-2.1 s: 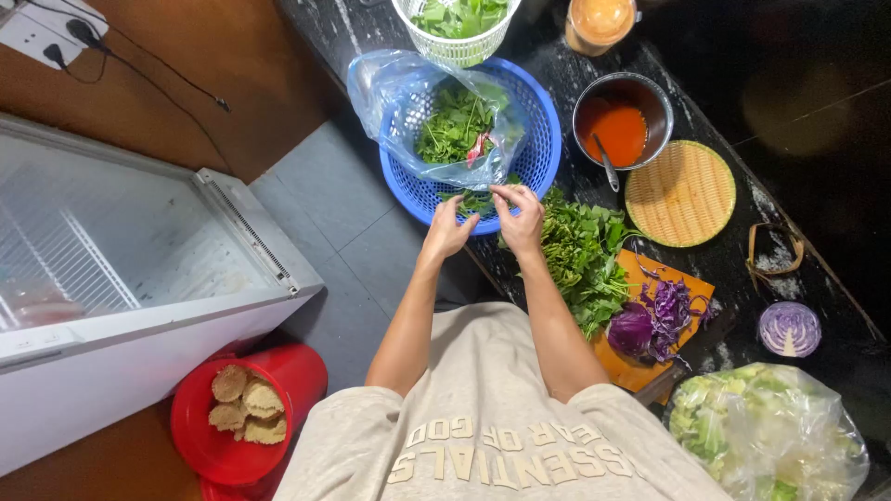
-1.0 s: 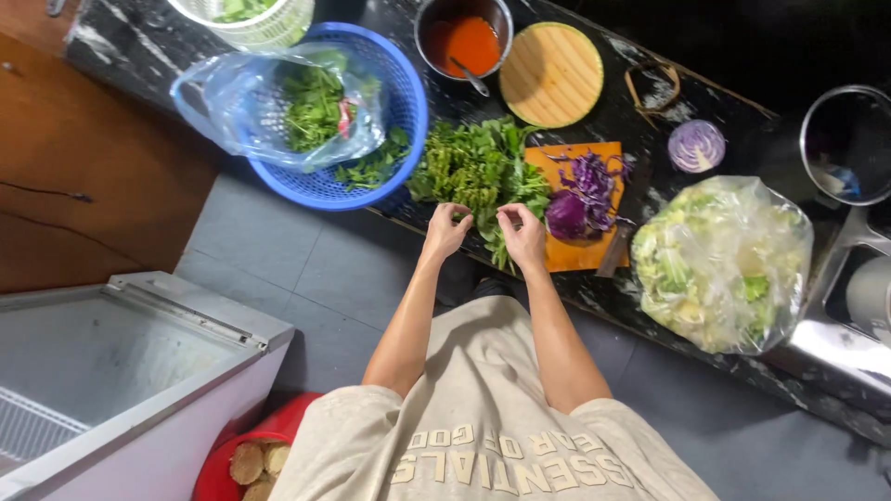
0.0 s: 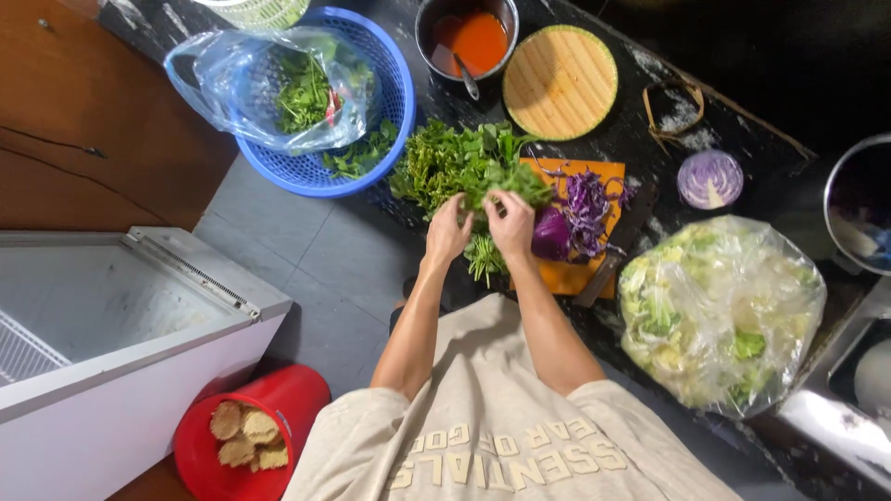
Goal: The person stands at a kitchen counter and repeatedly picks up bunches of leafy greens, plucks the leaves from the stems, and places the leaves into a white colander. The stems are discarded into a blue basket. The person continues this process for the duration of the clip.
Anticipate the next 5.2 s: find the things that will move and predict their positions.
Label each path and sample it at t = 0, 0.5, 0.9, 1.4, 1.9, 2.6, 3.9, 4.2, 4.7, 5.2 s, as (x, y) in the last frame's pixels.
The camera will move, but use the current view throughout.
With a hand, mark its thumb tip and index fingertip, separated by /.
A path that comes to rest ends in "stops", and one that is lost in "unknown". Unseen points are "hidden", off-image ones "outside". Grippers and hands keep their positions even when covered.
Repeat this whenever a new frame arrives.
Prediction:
small bunch of leafy greens: (510, 185) (514, 206) (505, 209) (488, 201) (438, 162) (356, 167) (283, 144) (283, 108) (238, 80) (256, 78)
left hand: (471, 213)/(463, 194) (499, 226)/(508, 236) (495, 227)/(498, 221) (472, 225)/(474, 222) (441, 195)/(443, 199) (364, 201)/(359, 199) (302, 147)/(285, 152) (294, 134)/(282, 130) (248, 110)/(256, 117) (241, 105)/(249, 109)
right hand: (487, 200)/(489, 192) (518, 213)/(521, 212) (506, 239)/(517, 238) (501, 226)/(500, 230) (443, 213)/(447, 203) (371, 191)/(376, 189) (303, 143)/(314, 145) (301, 110)/(291, 113) (222, 112)/(219, 97) (250, 107)/(262, 113)

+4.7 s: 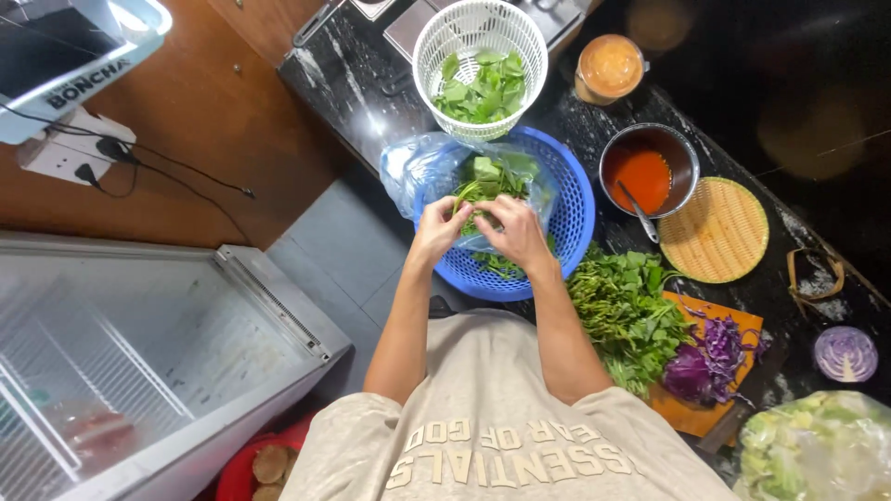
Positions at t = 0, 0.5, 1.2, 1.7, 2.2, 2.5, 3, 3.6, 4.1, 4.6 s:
small bunch of leafy greens: (483, 188) (486, 182) (475, 187) (489, 193) (501, 189) (490, 182) (452, 146) (449, 164) (464, 174) (467, 172)
left hand: (470, 207)/(471, 211) (465, 201)/(466, 203) (465, 198)/(464, 191) (484, 205)/(478, 201) (496, 202)/(494, 199) (468, 176)/(480, 180) (459, 172)/(461, 174) (454, 178)/(464, 184) (464, 181)/(470, 187) (467, 179)/(473, 184)
right hand: (477, 219)/(478, 206) (476, 206)/(482, 211) (477, 193)/(476, 185) (492, 198)/(495, 194) (507, 204)/(503, 200) (551, 177)/(544, 182) (513, 176)/(504, 187) (491, 194)/(487, 192) (495, 196)/(487, 210) (488, 198)/(490, 204)

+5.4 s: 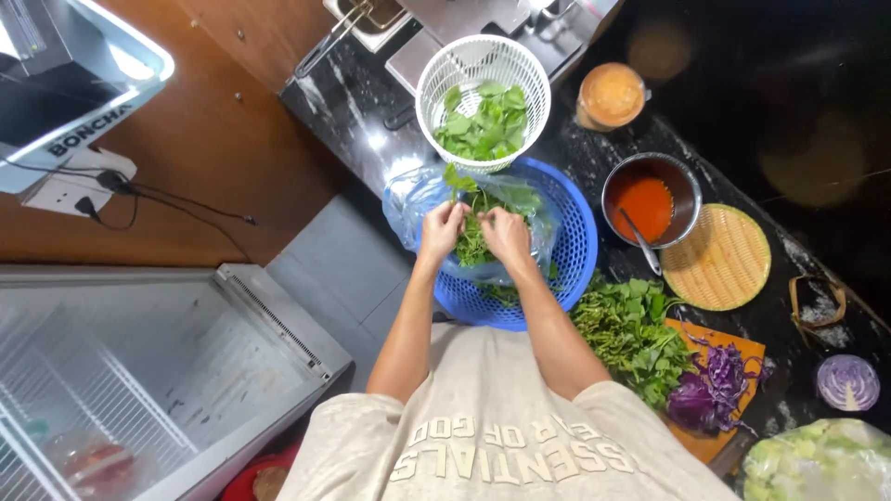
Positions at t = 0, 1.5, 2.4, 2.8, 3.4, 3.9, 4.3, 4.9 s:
small bunch of leafy greens: (461, 188) (471, 190) (466, 198) (470, 201) (472, 199) (486, 217) (516, 244) hidden
left hand: (460, 205)/(469, 211) (468, 208)/(472, 210) (475, 215)/(475, 209) (472, 210)/(475, 212) (468, 212)/(469, 211) (473, 218)/(470, 214) (499, 238)/(497, 238) (602, 326)/(598, 321)
right hand: (480, 220)/(488, 222) (481, 213)/(480, 207) (489, 215)/(482, 215) (486, 218)/(478, 213) (472, 227)/(474, 220) (487, 234)/(492, 226) (528, 277)/(527, 261) (622, 330)/(625, 320)

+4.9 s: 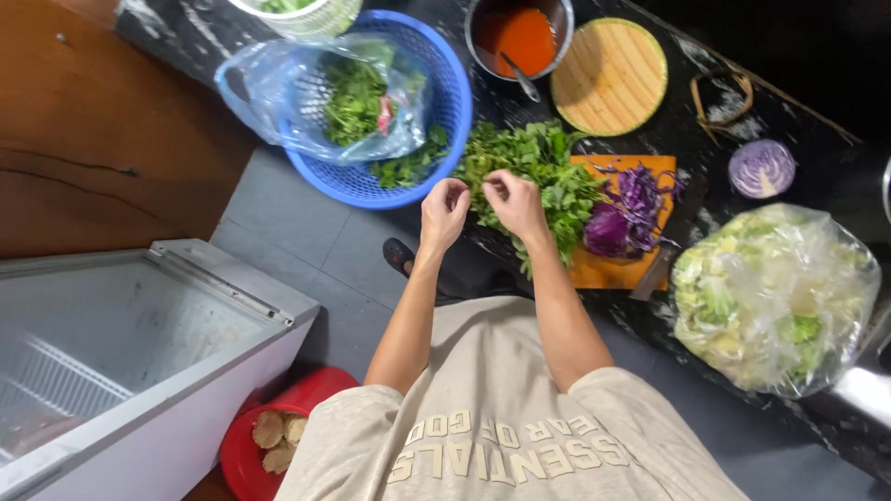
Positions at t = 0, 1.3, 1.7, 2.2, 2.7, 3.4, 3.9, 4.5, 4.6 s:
large bunch of leafy greens: hidden (566, 173) (519, 164) (465, 148) (313, 113) (243, 93) (250, 96) (210, 85) (211, 84)
left hand: (467, 192)/(464, 188) (515, 187)/(539, 207) (525, 188)/(530, 185) (468, 173)/(474, 179) (326, 144)/(333, 154) (247, 124)/(254, 123) (247, 122)/(247, 119) (235, 121)/(237, 118) (237, 120)/(240, 122)
right hand: (482, 187)/(485, 176) (576, 190)/(578, 191) (539, 224)/(548, 212) (498, 186)/(496, 176) (354, 138)/(360, 141) (272, 138)/(268, 117) (299, 113)/(308, 115) (216, 114)/(209, 102) (214, 128)/(206, 117)

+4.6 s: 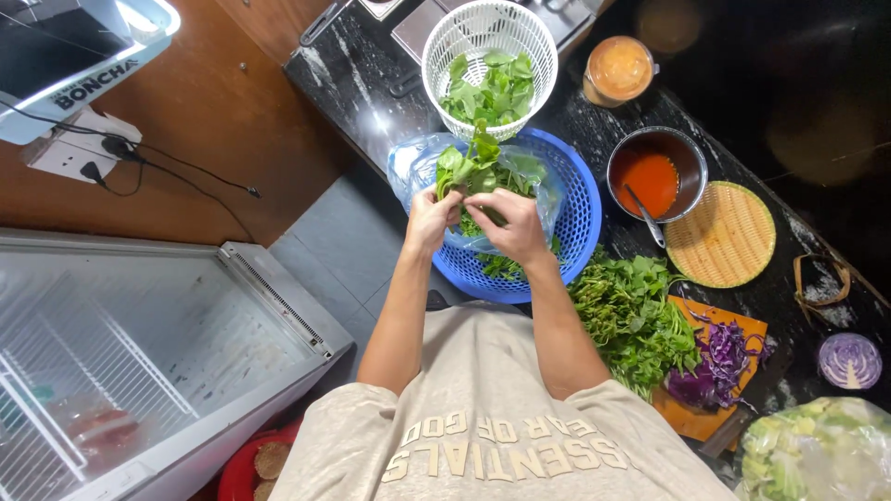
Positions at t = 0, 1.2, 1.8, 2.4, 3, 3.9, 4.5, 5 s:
large bunch of leafy greens: (471, 167) (469, 170) (468, 166) (474, 173) (468, 170) (463, 171) (445, 168) (465, 181)
left hand: (460, 191)/(462, 193) (453, 179)/(465, 184) (462, 187)/(455, 196) (466, 196)/(468, 182) (460, 186)/(463, 186) (464, 181)/(462, 188) (451, 178)/(452, 186) (463, 183)/(481, 195)
right hand: (473, 210)/(472, 201) (502, 170)/(506, 180) (479, 197)/(484, 190) (520, 173)/(505, 180) (519, 168)/(529, 182) (479, 190)/(480, 183) (511, 176)/(500, 164) (494, 178)/(494, 175)

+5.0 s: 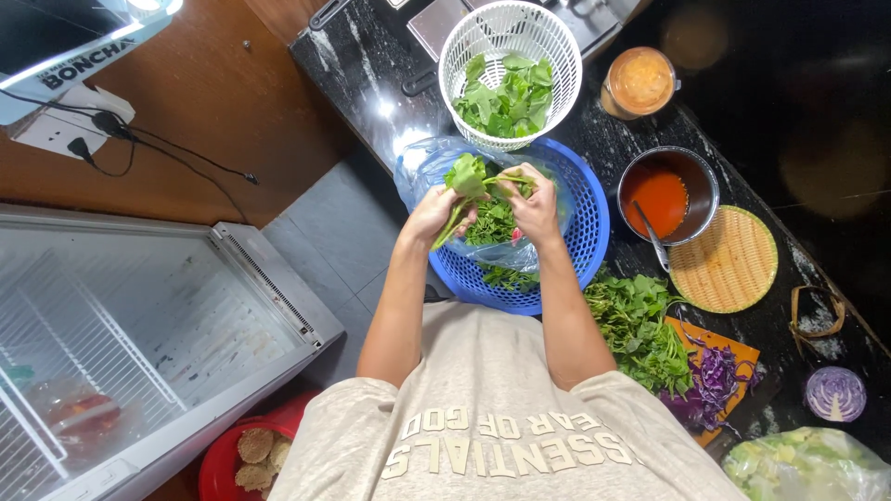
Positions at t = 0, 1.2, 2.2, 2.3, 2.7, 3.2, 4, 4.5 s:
large bunch of leafy greens: (468, 182) (470, 174) (444, 139) (441, 138) (454, 133) (451, 141) (466, 182) (463, 175)
left hand: (466, 184)/(483, 197) (468, 185)/(474, 193) (465, 155)/(468, 149) (462, 150)/(466, 142) (476, 149)/(480, 142) (476, 155)/(470, 154) (490, 196)/(493, 196) (479, 191)/(481, 182)
right hand: (498, 180)/(498, 178) (503, 188)/(494, 190) (513, 101)/(524, 79) (504, 119)/(511, 100) (483, 168)/(488, 158) (490, 176)/(491, 171) (501, 195)/(498, 196) (501, 218)/(494, 229)

